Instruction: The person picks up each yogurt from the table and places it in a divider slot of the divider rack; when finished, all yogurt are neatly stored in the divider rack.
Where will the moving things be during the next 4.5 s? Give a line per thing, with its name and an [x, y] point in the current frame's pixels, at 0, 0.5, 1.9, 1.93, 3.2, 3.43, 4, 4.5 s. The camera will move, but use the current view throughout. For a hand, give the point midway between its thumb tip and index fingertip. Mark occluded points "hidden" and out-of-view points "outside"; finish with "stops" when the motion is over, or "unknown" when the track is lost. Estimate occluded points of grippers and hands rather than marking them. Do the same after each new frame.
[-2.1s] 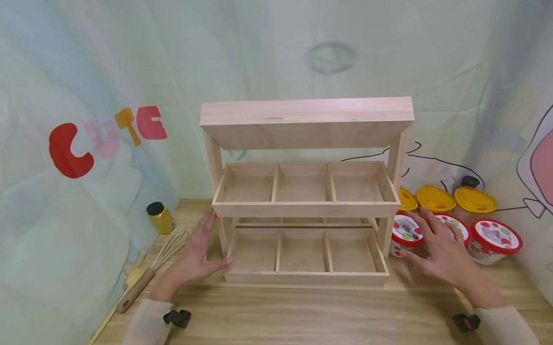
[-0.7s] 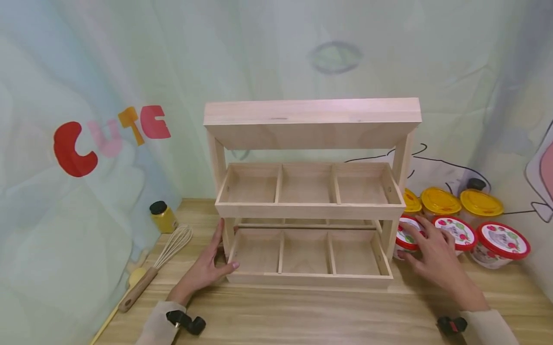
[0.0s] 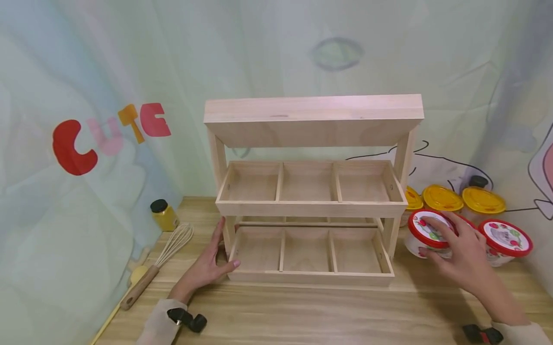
red-lidded yogurt cup: [429, 235] [435, 241] [361, 251] [360, 251] [299, 248] [289, 246] [270, 242] [259, 241]
right hand: [411, 237] [415, 244] [345, 255] [344, 255] [283, 251] [273, 250] [255, 244] [245, 243]

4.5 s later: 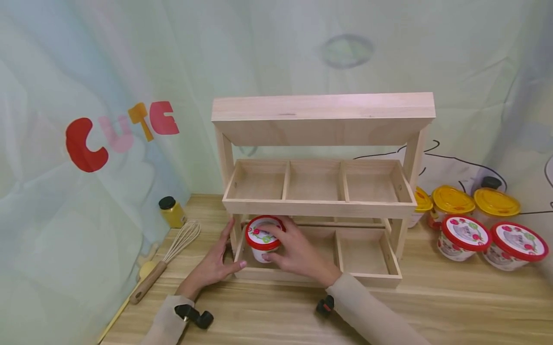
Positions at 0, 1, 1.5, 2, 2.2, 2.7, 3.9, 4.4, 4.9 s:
right hand: [251, 241] [252, 240] [278, 238] [323, 241] [340, 239] [368, 243] [454, 238] [461, 231] [458, 225]

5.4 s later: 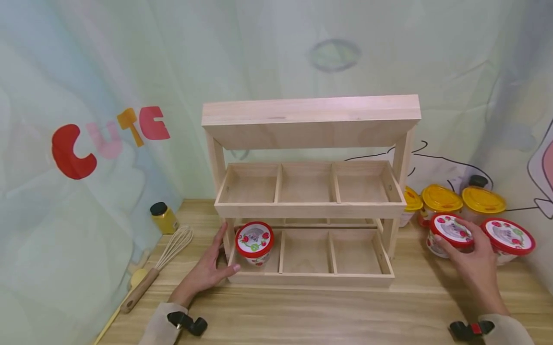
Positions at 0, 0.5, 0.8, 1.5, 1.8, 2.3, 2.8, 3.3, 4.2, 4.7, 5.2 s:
red-lidded yogurt cup: [451, 236] [451, 235] [451, 239] [451, 241] [438, 245] [411, 249] [375, 254] [353, 251] [320, 244] [312, 242] [308, 242]
right hand: [437, 226] [435, 228] [434, 229] [435, 233] [424, 237] [398, 243] [361, 254] [338, 252] [306, 245] [297, 244] [293, 246]

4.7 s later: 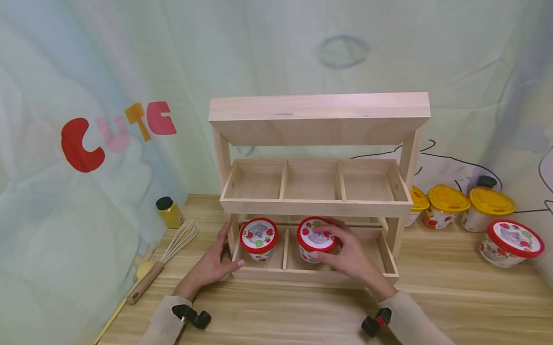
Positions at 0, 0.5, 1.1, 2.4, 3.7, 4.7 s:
right hand: [301, 241] [297, 243] [297, 243] [347, 250] [427, 248] [481, 242]

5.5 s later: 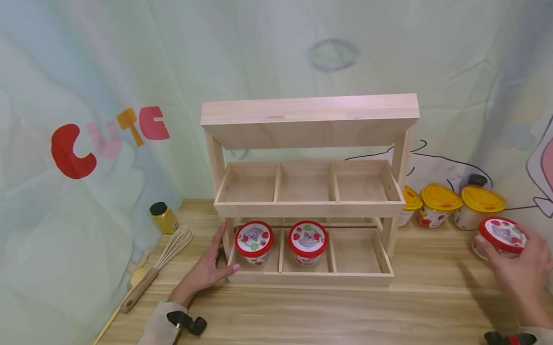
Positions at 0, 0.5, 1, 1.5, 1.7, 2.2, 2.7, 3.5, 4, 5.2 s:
red-lidded yogurt cup: [500, 240] [500, 240] [500, 240] [500, 241] [500, 240] [504, 239] [497, 237] [473, 232] [447, 238] [385, 247]
right hand: [491, 231] [494, 229] [491, 230] [491, 230] [491, 230] [495, 233] [485, 228] [456, 223] [428, 229] [366, 240]

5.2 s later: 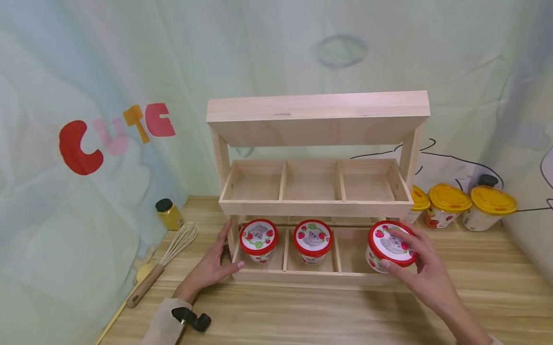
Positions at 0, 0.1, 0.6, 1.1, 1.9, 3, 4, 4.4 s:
red-lidded yogurt cup: [391, 247] [389, 247] [376, 243] [364, 242] stops
right hand: [372, 241] [370, 241] [356, 238] [346, 238] [344, 242] [378, 247] [408, 230] [408, 217]

